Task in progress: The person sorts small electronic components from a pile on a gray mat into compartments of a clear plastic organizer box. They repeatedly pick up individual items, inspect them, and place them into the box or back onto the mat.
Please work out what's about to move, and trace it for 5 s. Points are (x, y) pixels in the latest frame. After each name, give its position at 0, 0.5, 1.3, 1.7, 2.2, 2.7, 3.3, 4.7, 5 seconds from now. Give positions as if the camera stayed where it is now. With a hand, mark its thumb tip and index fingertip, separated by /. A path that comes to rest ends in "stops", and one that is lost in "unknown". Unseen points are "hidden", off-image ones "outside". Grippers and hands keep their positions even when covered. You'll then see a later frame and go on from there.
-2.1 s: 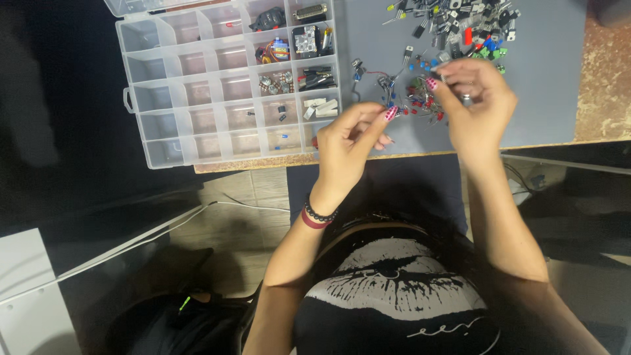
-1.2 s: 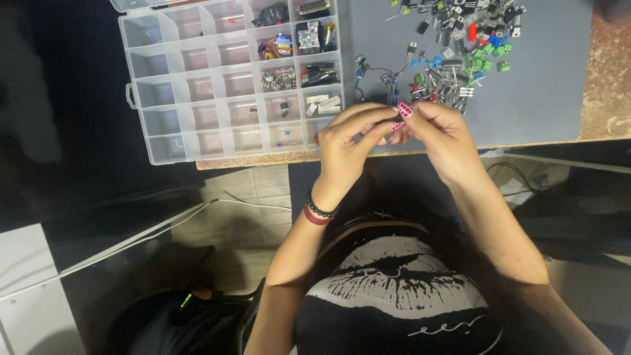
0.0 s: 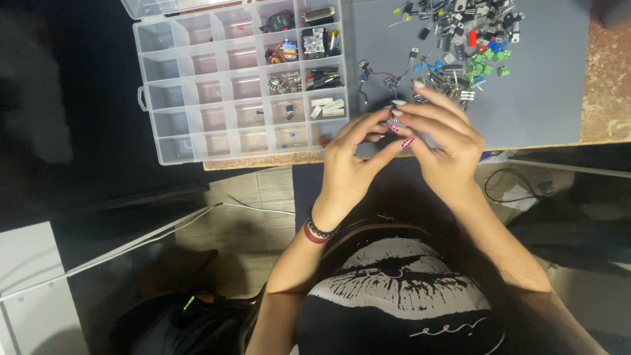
small black IC chip: (393, 120) (389, 144) (398, 131) (403, 125) (388, 142) (378, 144) (391, 126) (318, 155) (303, 131)
left hand: (403, 144)/(387, 110) (382, 143)/(396, 131) (387, 160)/(378, 161) (362, 144)/(363, 117) (382, 150)/(385, 137) (369, 132)/(373, 155) (381, 137)/(389, 120) (326, 152)/(335, 131) (299, 139)/(295, 117)
right hand: (395, 123)/(395, 116) (393, 143)/(390, 133) (369, 165)/(373, 153) (407, 125)/(403, 116) (399, 134)/(391, 154) (380, 146)/(381, 137) (403, 122)/(381, 137) (321, 159)/(320, 137) (324, 153)/(324, 132)

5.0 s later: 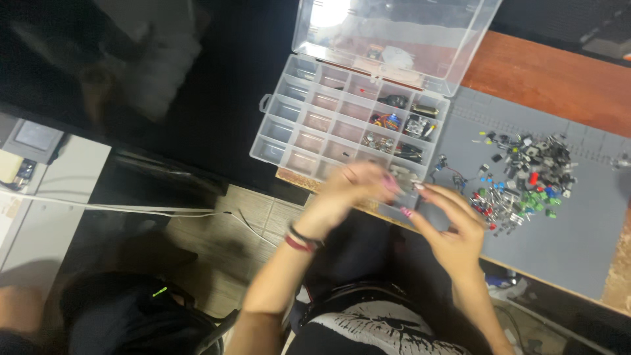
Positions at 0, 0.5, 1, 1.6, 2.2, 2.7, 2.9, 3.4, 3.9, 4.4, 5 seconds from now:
small black IC chip: (400, 184) hidden hidden hidden hidden (342, 88) stops
small silver metal connector: hidden hidden hidden hidden (546, 166) (489, 199) (486, 200) (471, 194) (475, 200) (460, 201) (462, 222)
left hand: (389, 189)/(391, 172) (334, 74)/(333, 75) (348, 78)/(342, 84) (484, 198)/(491, 195) (481, 199)/(486, 198) (483, 201)/(485, 186) (483, 207)/(494, 196) (470, 197)/(471, 191) (476, 208)/(479, 196) (460, 203)/(457, 195) (468, 223)/(476, 213)
right hand: (407, 209)/(418, 192) (441, 221)/(439, 219) (477, 221)/(475, 218) (554, 172)/(572, 153) (555, 168)/(556, 167) (506, 197)/(493, 200) (498, 200)/(481, 213) (482, 203)/(476, 199) (475, 206)/(462, 202) (456, 213)/(478, 192) (452, 219)/(469, 205)

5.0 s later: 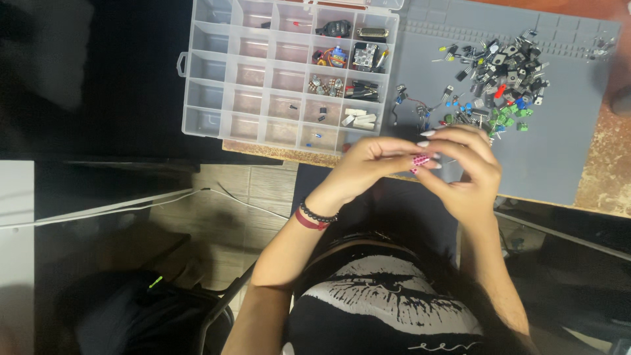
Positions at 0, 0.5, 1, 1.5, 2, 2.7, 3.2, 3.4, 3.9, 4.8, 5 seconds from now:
small silver metal connector: (422, 161) (410, 157) (399, 159) (330, 96) (287, 84) (294, 82) stops
short black wire: (394, 110) (394, 110) (394, 110) (394, 110) (394, 110) (394, 110) (394, 110) (394, 110) (398, 105) (406, 96) (414, 89)
left hand: (425, 163)/(434, 149) (418, 166)/(426, 161) (391, 155)/(404, 150) (389, 162)/(397, 161) (381, 154)/(395, 150) (397, 163)/(401, 168) (428, 170)/(430, 167) (430, 175)/(431, 173) (430, 184)/(430, 184) (419, 180)/(421, 175) (418, 179)/(419, 176)
right hand: (409, 162)/(424, 143) (399, 163)/(412, 149) (399, 159)/(399, 146) (333, 96)/(328, 94) (295, 85)/(289, 88) (408, 59)/(403, 40) (457, 128)/(465, 115) (445, 124)/(457, 111) (402, 107)/(403, 73) (416, 103)/(420, 99) (432, 100)/(423, 80)

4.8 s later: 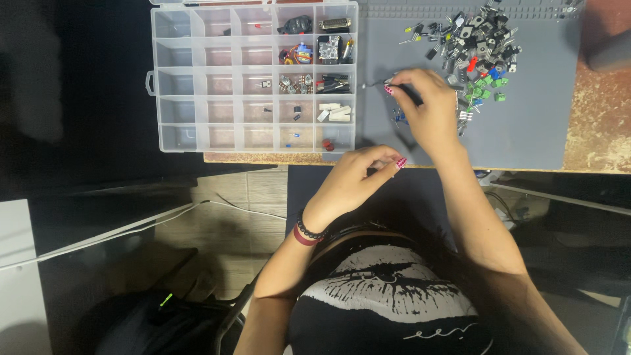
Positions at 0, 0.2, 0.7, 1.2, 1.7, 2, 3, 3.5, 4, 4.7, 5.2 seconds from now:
short black wire: (377, 83) (383, 75) (390, 82) (384, 95) (381, 106) (379, 111) (375, 116) (377, 124) (377, 143) (361, 92) (282, 54)
left hand: (399, 166)/(401, 161) (398, 165)/(400, 161) (397, 158)/(405, 139) (375, 105)/(372, 85) (372, 114)/(379, 124) (367, 110)/(376, 122) (360, 118)/(367, 115) (366, 125)/(369, 104) (383, 152)/(381, 132) (371, 156)/(377, 144) (352, 170)/(357, 164)
right hand: (389, 89)/(392, 84) (403, 83)/(391, 65) (402, 83)/(396, 82) (389, 95)/(386, 91) (386, 109)/(386, 102) (393, 109)/(389, 107) (407, 117)/(387, 119) (405, 116)/(404, 129) (377, 141)/(382, 138) (364, 90)/(367, 90) (287, 52)/(289, 52)

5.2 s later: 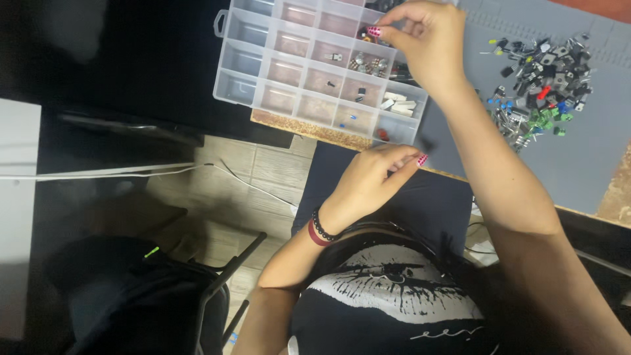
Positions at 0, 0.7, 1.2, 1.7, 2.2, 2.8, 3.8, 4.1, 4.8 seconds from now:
short red wire: hidden hidden hidden (463, 104) (472, 100) (471, 100) (474, 125) (466, 131) (474, 138)
left hand: (417, 163)/(420, 159) (423, 166)/(422, 166) (443, 173)/(444, 169) (453, 171)/(450, 168) (462, 162)/(461, 157) (460, 163)/(458, 160) (464, 124)/(468, 142) (455, 122)/(456, 145) (462, 133)/(464, 152)
right hand: (375, 28)/(379, 28) (483, 50)/(484, 58) (465, 103)/(480, 93) (465, 112)/(473, 105) (475, 108)/(486, 107) (479, 106)/(480, 105) (487, 133)/(465, 156) (466, 137)/(489, 120) (494, 131)/(474, 159)

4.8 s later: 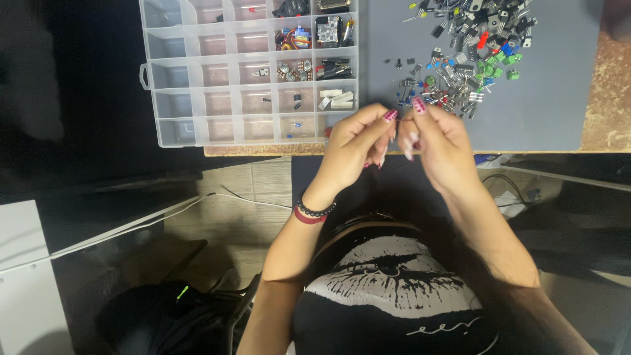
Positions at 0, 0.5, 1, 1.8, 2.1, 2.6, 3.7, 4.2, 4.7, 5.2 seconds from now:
short red wire: (404, 117) (392, 119) (405, 115) (383, 117) (385, 114) (380, 121) (399, 128) (398, 126) (333, 44) (309, 34)
left hand: (388, 117)/(397, 135) (381, 113)/(385, 132) (392, 117)/(399, 137) (371, 109)/(377, 131) (369, 106)/(373, 128) (369, 119)/(381, 129) (390, 138)/(393, 143) (383, 135)/(391, 137) (329, 109)/(339, 125) (336, 115)/(344, 132)
right hand: (421, 105)/(412, 138) (405, 115)/(400, 109) (421, 106)/(413, 133) (387, 125)/(392, 122) (416, 108)/(398, 118) (390, 121)/(382, 134) (411, 124)/(404, 148) (407, 128)/(406, 129) (335, 46)/(344, 43) (317, 41)/(315, 29)

